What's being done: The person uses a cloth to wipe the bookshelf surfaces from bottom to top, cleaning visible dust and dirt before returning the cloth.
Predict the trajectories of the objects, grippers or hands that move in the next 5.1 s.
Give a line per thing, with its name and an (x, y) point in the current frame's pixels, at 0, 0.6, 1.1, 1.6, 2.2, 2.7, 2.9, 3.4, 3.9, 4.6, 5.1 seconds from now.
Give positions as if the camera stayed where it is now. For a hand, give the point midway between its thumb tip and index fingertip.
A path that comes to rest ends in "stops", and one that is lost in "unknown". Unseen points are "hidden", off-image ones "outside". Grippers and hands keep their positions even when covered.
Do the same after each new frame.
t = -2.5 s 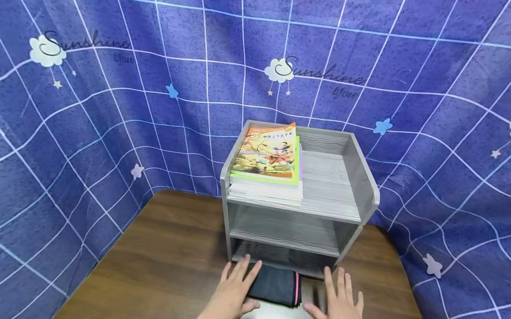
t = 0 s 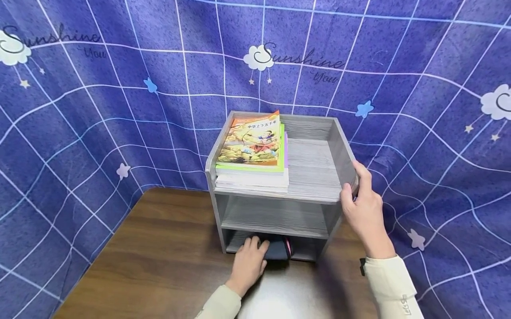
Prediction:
dark gray folded cloth with pink lining: (270, 248) (232, 245) (238, 240) (239, 240) (242, 240) (275, 244) (288, 246) (299, 247) (237, 238) (257, 242) hidden
left hand: (259, 251) (240, 236) (240, 247) (241, 246) (247, 243) (279, 248) (293, 251) (301, 249) (239, 239) (257, 239) unknown

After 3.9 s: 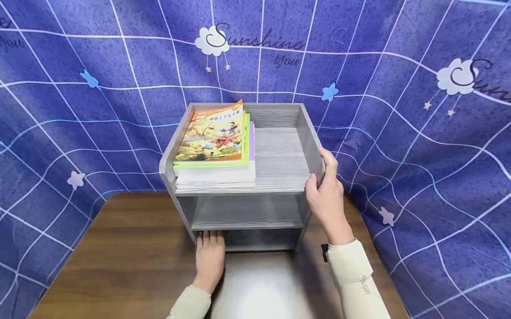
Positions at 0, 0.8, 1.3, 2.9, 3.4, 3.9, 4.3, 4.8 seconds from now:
dark gray folded cloth with pink lining: (211, 237) (232, 239) hidden hidden (292, 239) (295, 237) (292, 235) (288, 236)
left hand: (214, 238) (233, 235) unknown

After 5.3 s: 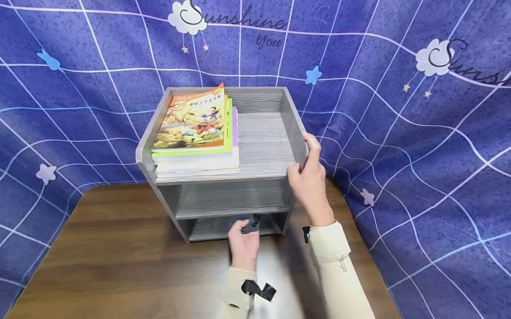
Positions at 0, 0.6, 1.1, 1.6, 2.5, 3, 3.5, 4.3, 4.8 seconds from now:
dark gray folded cloth with pink lining: (248, 223) (195, 227) (196, 227) (262, 223) (272, 218) (235, 222) (228, 224) (218, 226) (221, 234)
left hand: (238, 217) (187, 217) (185, 214) (253, 217) (265, 211) (227, 214) unknown

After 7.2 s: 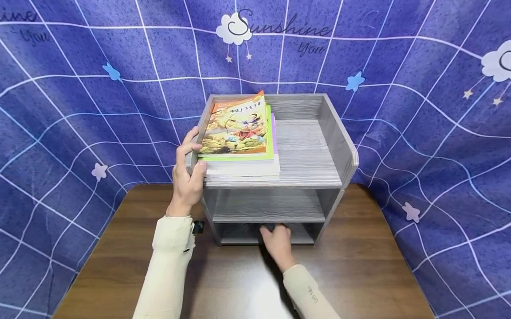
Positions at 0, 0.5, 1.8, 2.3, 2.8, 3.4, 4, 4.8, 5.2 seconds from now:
dark gray folded cloth with pink lining: (271, 229) (234, 229) (223, 235) (227, 231) (222, 229) (219, 233) (222, 234) (245, 238) (237, 245)
right hand: (260, 229) (225, 227) (219, 232) (227, 226) (213, 230) (215, 232) (220, 235) (236, 244) (242, 247)

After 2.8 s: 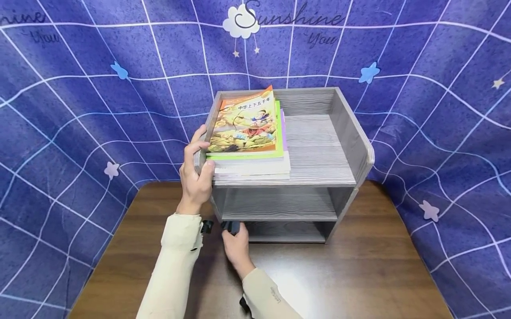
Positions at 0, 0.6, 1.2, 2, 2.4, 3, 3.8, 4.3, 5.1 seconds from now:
dark gray folded cloth with pink lining: (231, 228) (228, 231) (230, 232) (253, 237) (245, 245) (271, 200) (234, 208) (236, 208) (269, 208)
right hand: (222, 228) (224, 230) (229, 233) (245, 243) (251, 246) (261, 200) (220, 210) (227, 206) (260, 206)

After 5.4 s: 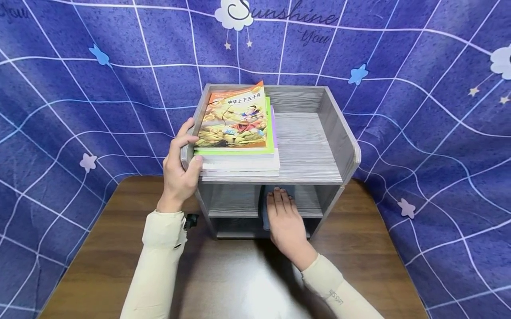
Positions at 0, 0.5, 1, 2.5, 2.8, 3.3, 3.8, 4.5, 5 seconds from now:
dark gray folded cloth with pink lining: (277, 206) (303, 206) (301, 203) (227, 206) (241, 206) (273, 206) (304, 207) (302, 205) (236, 202)
right hand: (267, 204) (296, 206) (292, 207) (215, 203) (232, 202) (264, 205) (295, 207) (293, 205) (235, 200)

